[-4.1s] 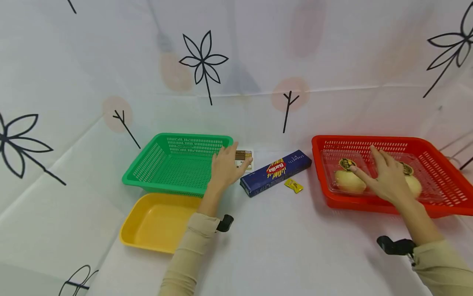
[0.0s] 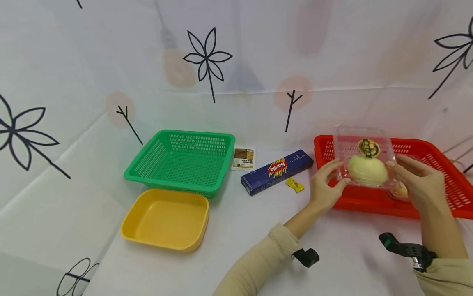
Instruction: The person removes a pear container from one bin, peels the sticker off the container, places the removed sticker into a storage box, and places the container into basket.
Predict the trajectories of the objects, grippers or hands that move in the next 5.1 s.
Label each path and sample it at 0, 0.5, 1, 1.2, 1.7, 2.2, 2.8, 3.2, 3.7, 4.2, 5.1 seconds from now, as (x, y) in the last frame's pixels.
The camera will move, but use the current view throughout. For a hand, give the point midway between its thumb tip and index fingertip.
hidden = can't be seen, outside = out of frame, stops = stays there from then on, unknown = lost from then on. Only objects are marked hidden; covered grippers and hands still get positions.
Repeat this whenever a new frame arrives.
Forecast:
clear plastic container with pear: (365, 159) (355, 170) (337, 181) (328, 184) (304, 193) (289, 204) (283, 216) (280, 219) stops
round black and yellow sticker: (368, 148) (358, 159) (338, 169) (329, 174) (307, 183) (291, 193) (283, 206) (282, 209) stops
left hand: (355, 170) (339, 181) (318, 192) (310, 197) (287, 206) (273, 216) (269, 227) (269, 229) (269, 224) (273, 207) (274, 201)

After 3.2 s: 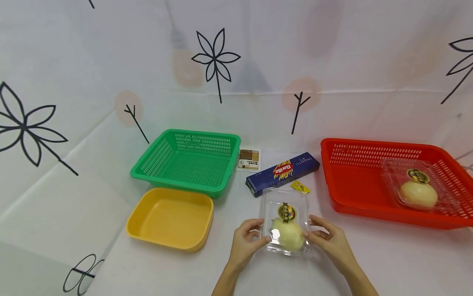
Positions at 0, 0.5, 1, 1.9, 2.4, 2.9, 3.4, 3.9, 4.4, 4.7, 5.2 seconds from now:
left hand: (274, 232) (274, 227) (278, 209) (279, 203) (283, 204) (288, 205) (292, 204) (296, 207) (296, 211) (292, 209) (294, 207)
right hand: (315, 227) (314, 226) (313, 225) (313, 220) (312, 214) (309, 204) (306, 200) stops

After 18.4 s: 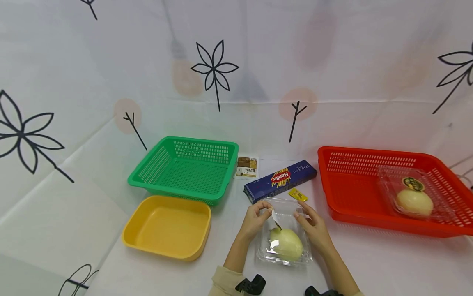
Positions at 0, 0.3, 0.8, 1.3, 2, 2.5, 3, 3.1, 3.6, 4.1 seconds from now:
round black and yellow sticker: (276, 220) (275, 219) (274, 218) (277, 216) (259, 202) (184, 207) (162, 203) (161, 204) (158, 215) (153, 218)
left hand: (280, 212) (280, 212) (279, 211) (277, 210) (256, 203) (181, 210) (160, 207) (159, 207) (153, 213) (148, 209)

